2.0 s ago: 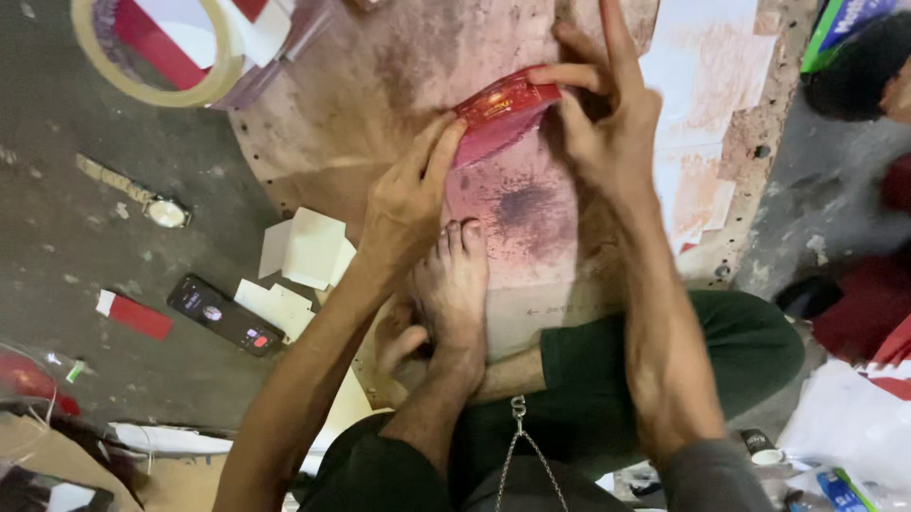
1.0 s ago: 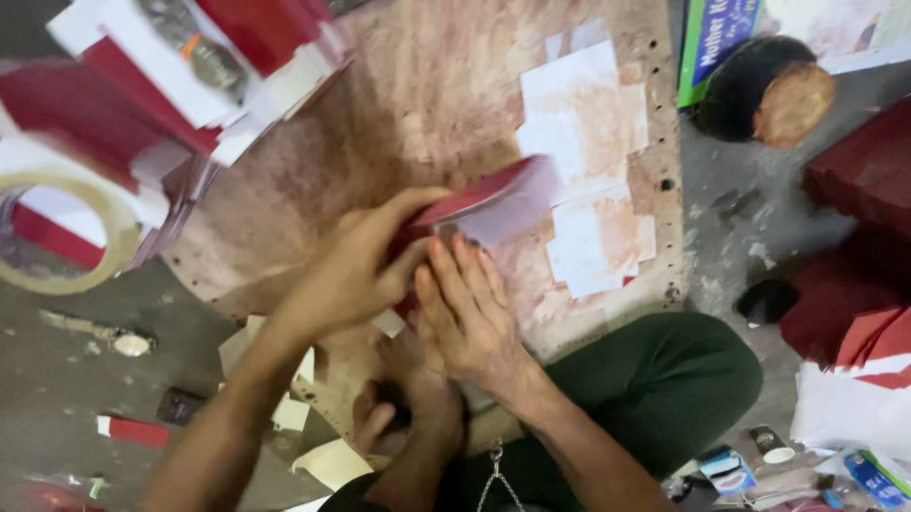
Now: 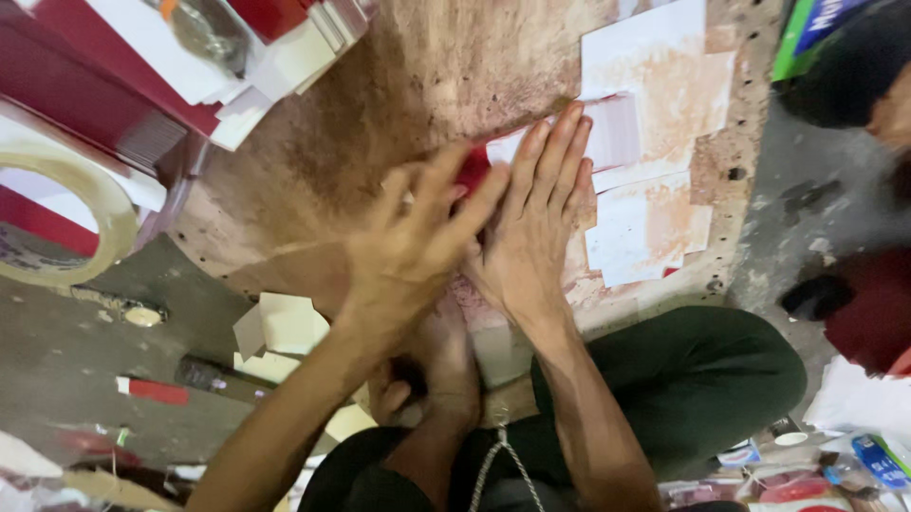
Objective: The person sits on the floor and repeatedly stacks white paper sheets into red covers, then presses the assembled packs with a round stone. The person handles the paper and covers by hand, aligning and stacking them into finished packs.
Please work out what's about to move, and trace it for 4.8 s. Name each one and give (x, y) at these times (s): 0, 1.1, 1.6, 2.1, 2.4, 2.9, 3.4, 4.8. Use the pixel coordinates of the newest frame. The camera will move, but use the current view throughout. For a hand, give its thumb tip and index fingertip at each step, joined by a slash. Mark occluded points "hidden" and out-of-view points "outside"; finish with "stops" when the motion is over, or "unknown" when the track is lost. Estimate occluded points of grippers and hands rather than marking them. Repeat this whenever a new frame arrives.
stack of narrow red and white cards: (527, 154) (525, 200) (547, 179) (536, 179) (540, 176) (535, 181) (533, 180) (522, 179)
round dark stone with brown knob: (854, 78) (854, 78) (829, 147) (871, 172) (875, 166) outside outside (684, 183)
left hand: (459, 190)/(499, 166) (474, 222)/(509, 179) (481, 227)/(501, 189) (475, 220)/(497, 185) (487, 230)/(499, 190) (472, 231)/(493, 188) (477, 232)/(473, 168) (484, 223)/(441, 154)
right hand: (458, 210)/(549, 133) (545, 210)/(665, 151) (756, 176)/(814, 151) outside outside outside outside (679, 217)/(720, 172)

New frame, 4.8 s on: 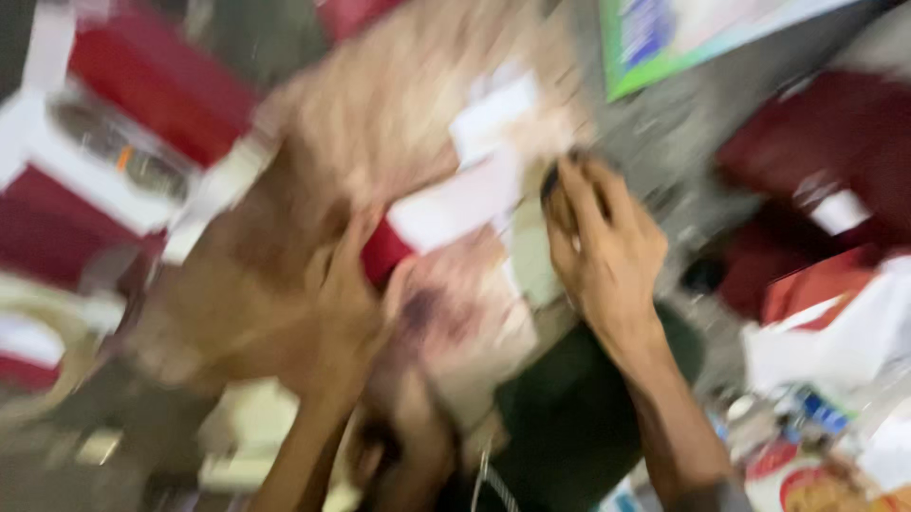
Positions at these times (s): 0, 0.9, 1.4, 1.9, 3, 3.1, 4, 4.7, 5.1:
stack of narrow red and white cards: (438, 213) (447, 217) (397, 246) (448, 195) (466, 205) (486, 198) (426, 212) (445, 207) (449, 221)
round dark stone with brown knob: (572, 192) (502, 250) (419, 193) (561, 124) (517, 235) (464, 231) (516, 166) (454, 240) (690, 144)
left hand: (415, 258)/(362, 204) (424, 256)/(365, 203) (425, 268)/(368, 218) (431, 246)/(374, 192) (432, 252)/(388, 202) (433, 258)/(398, 207) (413, 259)/(444, 223) (421, 252)/(379, 207) (401, 254)/(404, 240)
right hand: (574, 220)/(591, 178) (474, 258)/(495, 209) (432, 244)/(451, 198) (541, 196)/(547, 153) (494, 252)/(506, 205) (464, 272)/(477, 233) (485, 159)/(532, 110) (470, 263)/(516, 223) (673, 172)/(673, 176)

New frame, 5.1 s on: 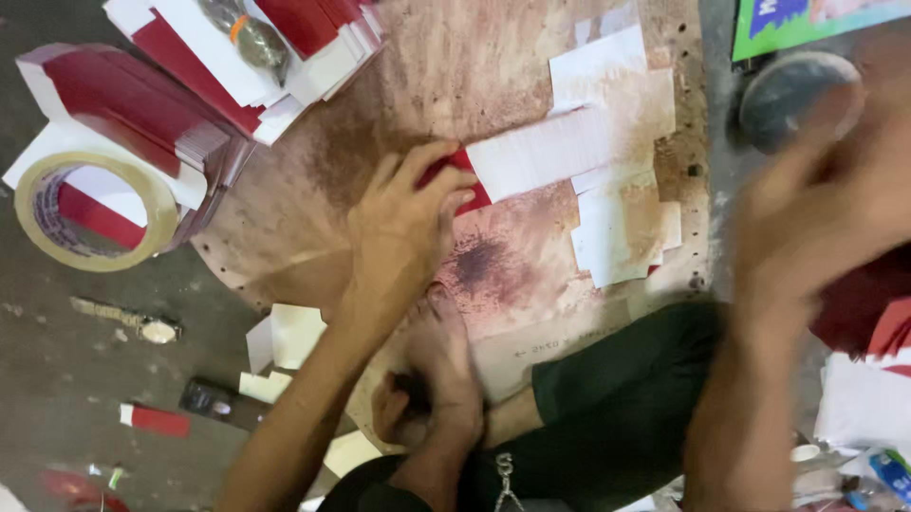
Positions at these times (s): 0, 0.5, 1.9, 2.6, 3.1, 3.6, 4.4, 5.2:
stack of narrow red and white cards: (520, 159) (521, 150) (552, 160) (555, 176) outside (14, 209) (36, 201) (36, 201)
long fanned stack of red and white cards: hidden hidden (856, 148) (888, 192) (100, 60) (252, 3) (10, 162) hidden
stack of red cards with wide white flaps: hidden hidden hidden hidden hidden hidden (273, 196) (365, 94)
plastic-wrapped weight with orange band: (245, 31) (245, 31) (245, 31) (245, 31) (245, 31) (245, 31) (245, 31) (237, 74)
left hand: (464, 189)/(469, 173) (457, 174)/(462, 122) (501, 185)/(531, 124) (542, 238)/(562, 198) outside unknown
right hand: (784, 134)/(784, 140) (564, 207)/(538, 130) (838, 184)/outside (867, 211)/outside (107, 113)/(73, 64) outside (442, 169)/(471, 144) (447, 59)/(423, 12)

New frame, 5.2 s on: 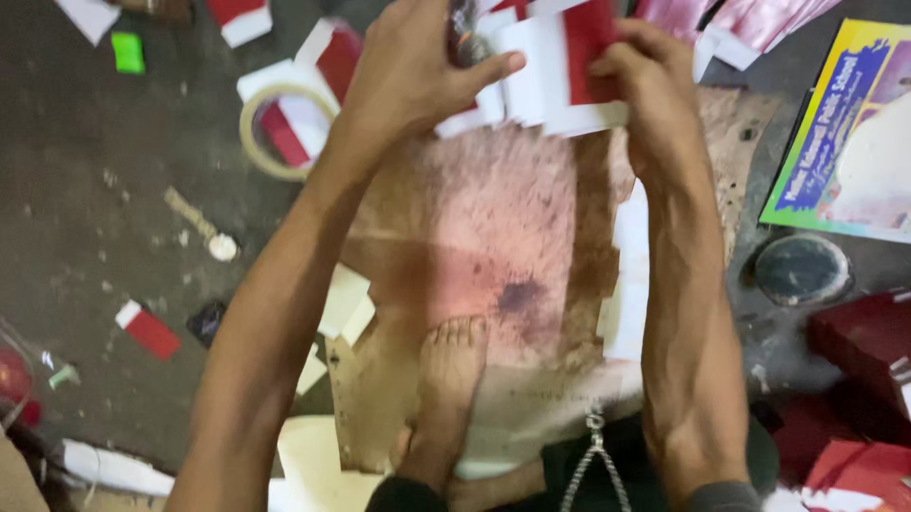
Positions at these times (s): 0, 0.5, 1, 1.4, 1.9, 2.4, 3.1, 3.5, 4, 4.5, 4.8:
stack of red cards with wide white flaps: (569, 64) (544, 326) (514, 304) (493, 297) (490, 275) (498, 322) (504, 316) (506, 315) (553, 320) (556, 306) (558, 303)
plastic-wrapped weight with orange band: (464, 31) (498, 120) stops
left hand: (509, 82)/(471, 3) (539, 331)/(534, 293) (498, 315)/(502, 282) (476, 302)/(480, 273) (471, 303)/(471, 277) (489, 339)/(490, 315) (488, 327)/(478, 308) (489, 330)/(480, 317) (535, 331)/(531, 307) (532, 320)/(542, 289) (521, 326)/(546, 287)
right hand: (603, 77)/(594, 50) (561, 337)/(577, 302) (496, 300)/(552, 261) (497, 302)/(515, 280) (485, 320)/(498, 301) (527, 337)/(521, 332) (510, 325)/(515, 323) (521, 328)/(529, 321) (556, 331)/(595, 323) (560, 316)/(600, 305) (562, 311)/(581, 305)

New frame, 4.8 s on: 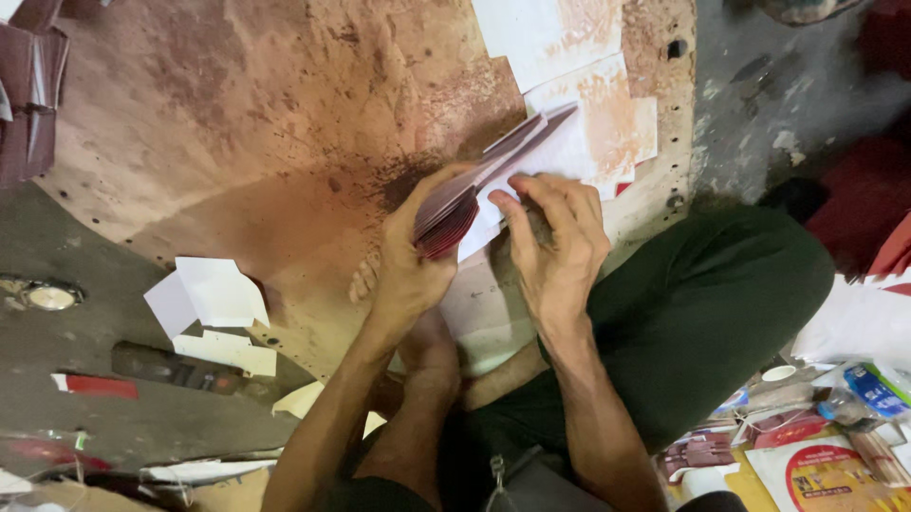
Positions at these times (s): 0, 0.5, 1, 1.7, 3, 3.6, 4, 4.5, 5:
round dark stone with brown knob: (811, 7) (811, 7) (811, 7) (811, 7) (811, 7) outside outside (595, 269) (467, 197)
stack of red cards with wide white flaps: (495, 182) (481, 169) (471, 172) (485, 157) (479, 202) (482, 218) (498, 194) (473, 196) (448, 198)
left hand: (453, 236)/(465, 171) (450, 250)/(434, 215) (439, 270)/(460, 235) (467, 239)/(478, 194) (455, 264)/(490, 203) (457, 275)/(490, 217) (480, 261)/(471, 216) (468, 244)/(404, 168) (455, 252)/(403, 175)
right hand: (499, 198)/(521, 181) (490, 203)/(564, 147) (487, 189)/(534, 124) (500, 196)/(561, 145) (736, 129)/(864, 82) outside outside (548, 246)/(576, 189) (479, 236)/(496, 194)

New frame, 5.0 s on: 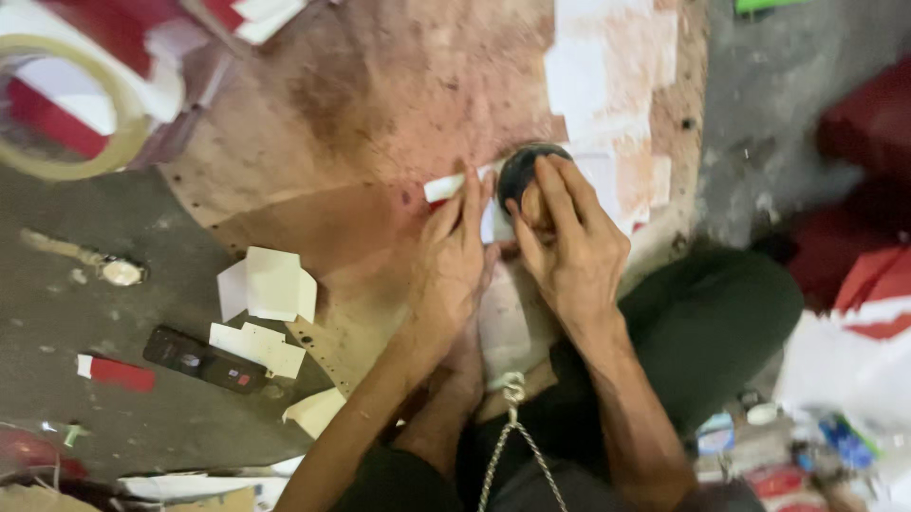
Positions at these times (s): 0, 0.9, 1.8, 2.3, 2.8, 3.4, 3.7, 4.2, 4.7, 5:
round dark stone with brown knob: (535, 185) (634, 199) (624, 253) (534, 193) (606, 210) (617, 194) (610, 168) (629, 242) (600, 199) (557, 223)
stack of red cards with wide white flaps: (505, 196) (510, 206) (529, 202) (509, 205) (527, 203) (519, 196) (509, 200) (516, 195) (526, 204) (535, 174)
left hand: (501, 248)/(476, 169) (495, 253)/(523, 210) (511, 246)/(479, 169) (495, 251)/(478, 169) (498, 247)/(527, 196) (493, 254)/(532, 211) (499, 255)/(535, 214) (488, 247)/(527, 200) (504, 248)/(512, 173) (507, 237)/(483, 163)
right hand: (532, 227)/(557, 187) (617, 206)/(630, 164) (578, 250)/(604, 208) (528, 223)/(556, 188) (579, 209)/(613, 176) (590, 214)/(629, 181) (583, 190)/(612, 159) (598, 230)/(626, 192) (562, 182)/(608, 145) (540, 239)/(580, 213)

